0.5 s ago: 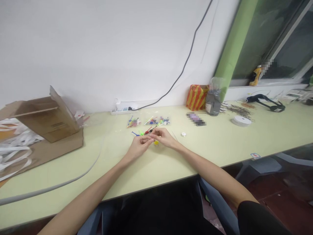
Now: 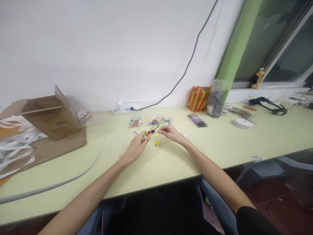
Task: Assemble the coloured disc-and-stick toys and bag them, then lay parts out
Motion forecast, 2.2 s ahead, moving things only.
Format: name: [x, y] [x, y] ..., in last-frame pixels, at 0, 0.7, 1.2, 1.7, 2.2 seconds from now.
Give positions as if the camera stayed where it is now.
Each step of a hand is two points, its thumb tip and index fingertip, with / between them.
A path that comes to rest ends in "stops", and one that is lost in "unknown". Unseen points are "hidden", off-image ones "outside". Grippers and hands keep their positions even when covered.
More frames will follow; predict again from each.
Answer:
yellow stick: [156, 134] [156, 142] [156, 144] [155, 140] [160, 142]
left hand: [151, 136]/[149, 140] [153, 144]/[148, 150] stops
right hand: [157, 132]/[159, 135] [159, 140]/[160, 140] [154, 147]/[156, 145] [156, 140]/[157, 141] [160, 142]/[161, 139]

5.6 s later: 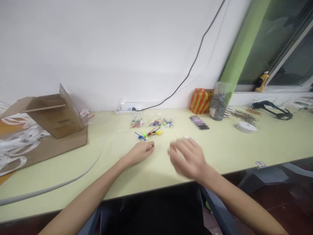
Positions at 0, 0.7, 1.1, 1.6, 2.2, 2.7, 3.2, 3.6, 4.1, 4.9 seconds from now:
white disc: [186, 137] [186, 137] [186, 137] [186, 137] [186, 137] [186, 137] [186, 137] [186, 137] [158, 146] [165, 131]
white stick: hidden [178, 139] [178, 138] [178, 138] [159, 140] [159, 142] [157, 145] [155, 146] [156, 146] [168, 131]
left hand: [154, 148]/[150, 153] [153, 148]/[151, 153] [153, 148]/[151, 152] [155, 148]/[159, 143] [153, 142]/[153, 144] [154, 143]/[148, 150] [153, 145]/[146, 151] [153, 146]/[146, 152] [153, 147]/[146, 153] [127, 130]/[127, 132]
right hand: [171, 145]/[166, 144] [189, 138]/[188, 139] [173, 143]/[171, 145] [178, 141]/[176, 135] [165, 148]/[159, 143] [163, 142]/[162, 140] [162, 145]/[161, 143] [162, 145]/[161, 144] [157, 149]/[158, 147] [170, 132]/[169, 132]

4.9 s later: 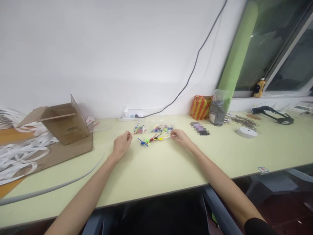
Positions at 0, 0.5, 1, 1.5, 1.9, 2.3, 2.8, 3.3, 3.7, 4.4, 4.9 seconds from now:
white stick: [170, 136] [168, 139] [177, 136] stops
clear plastic bag: [123, 139] [123, 141] [126, 148] [155, 162] [156, 165] [156, 171] [160, 151] [160, 159] [153, 141] [153, 147] [153, 146]
left hand: [131, 135]/[131, 138] [128, 140]/[127, 137] [124, 134]/[127, 134] [151, 140]/[148, 135] [152, 141]/[151, 135] [153, 143]/[154, 137] [155, 146]/[155, 131] [160, 151]/[164, 150] [147, 142]/[148, 144] [147, 145]/[157, 135] [147, 149]/[156, 135]
right hand: [172, 137]/[171, 137] [173, 138]/[171, 139] [174, 131]/[170, 132] [153, 147]/[151, 143] [152, 149]/[152, 145] [152, 151]/[153, 151] [162, 137]/[161, 139] [164, 139]/[163, 142] [157, 145]/[154, 141] [154, 153]/[144, 152] [154, 156]/[143, 152]

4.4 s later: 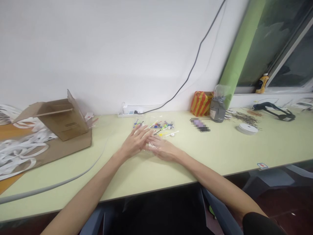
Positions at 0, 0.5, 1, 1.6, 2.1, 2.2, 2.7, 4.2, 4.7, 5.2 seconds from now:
yellow disc: [161, 135] [161, 135] [161, 135] [161, 135] [161, 135] [161, 135] [161, 135] [161, 135] [161, 135] [164, 129]
clear plastic bag: [152, 143] [152, 142] [149, 144] [154, 144] [151, 132] stops
left hand: [146, 141]/[155, 132] [145, 145]/[155, 132] [154, 151]/[164, 141] [146, 148]/[157, 133] [142, 138]/[145, 123] [141, 137]/[142, 121] [143, 138]/[142, 121] [145, 139]/[146, 123] stops
right hand: [153, 150]/[142, 148] [153, 152]/[141, 149] [151, 151]/[146, 147] [151, 151]/[144, 152] [169, 132]/[161, 128] [176, 129]/[170, 126] [177, 129]/[176, 132] [165, 129]/[162, 130] [165, 132]/[162, 129] [171, 128]/[167, 129]

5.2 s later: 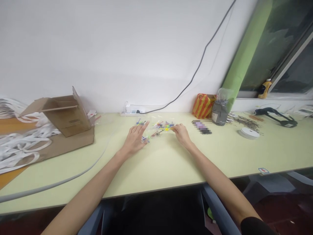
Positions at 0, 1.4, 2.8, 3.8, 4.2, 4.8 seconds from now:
yellow disc: [167, 129] [142, 134] hidden hidden hidden hidden
red disc-and-stick toy: [153, 135] [153, 135] [154, 134] [150, 134] [159, 132] hidden
left hand: [147, 139]/[149, 122] [146, 133]/[137, 116] [146, 137]/[145, 118] [147, 139]/[145, 120] [147, 139]/[143, 119] [148, 141]/[148, 122]
right hand: [173, 129]/[169, 129] [165, 134]/[161, 131] [161, 133]/[156, 129] [157, 131]/[153, 133] [166, 127]/[162, 129] [153, 135]/[149, 134]

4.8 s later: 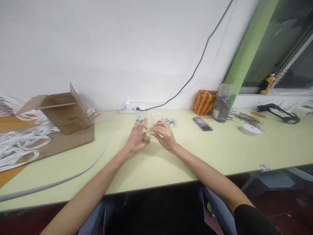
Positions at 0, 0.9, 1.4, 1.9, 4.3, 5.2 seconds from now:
yellow disc: hidden hidden hidden [155, 139] [146, 135] [153, 146]
clear plastic bag: [149, 128] [147, 125] [143, 131] [151, 141] [144, 129] [151, 141]
red disc-and-stick toy: hidden hidden [140, 138] [151, 146] hidden [150, 151]
green disc-and-stick toy: [148, 133] [148, 130] [150, 132] [152, 134] [139, 128] [146, 140]
blue disc-and-stick toy: [146, 137] [146, 137] [146, 137] [146, 137] [150, 136] [158, 131]
left hand: [148, 139]/[148, 120] [147, 133]/[142, 119] [147, 131]/[145, 122] [151, 149]/[158, 134] [147, 136]/[149, 126] [153, 150]/[158, 139]
right hand: [153, 133]/[149, 131] [156, 134]/[151, 131] [157, 134]/[152, 131] [155, 135]/[154, 135] [154, 137]/[151, 140] [161, 123]/[160, 123]

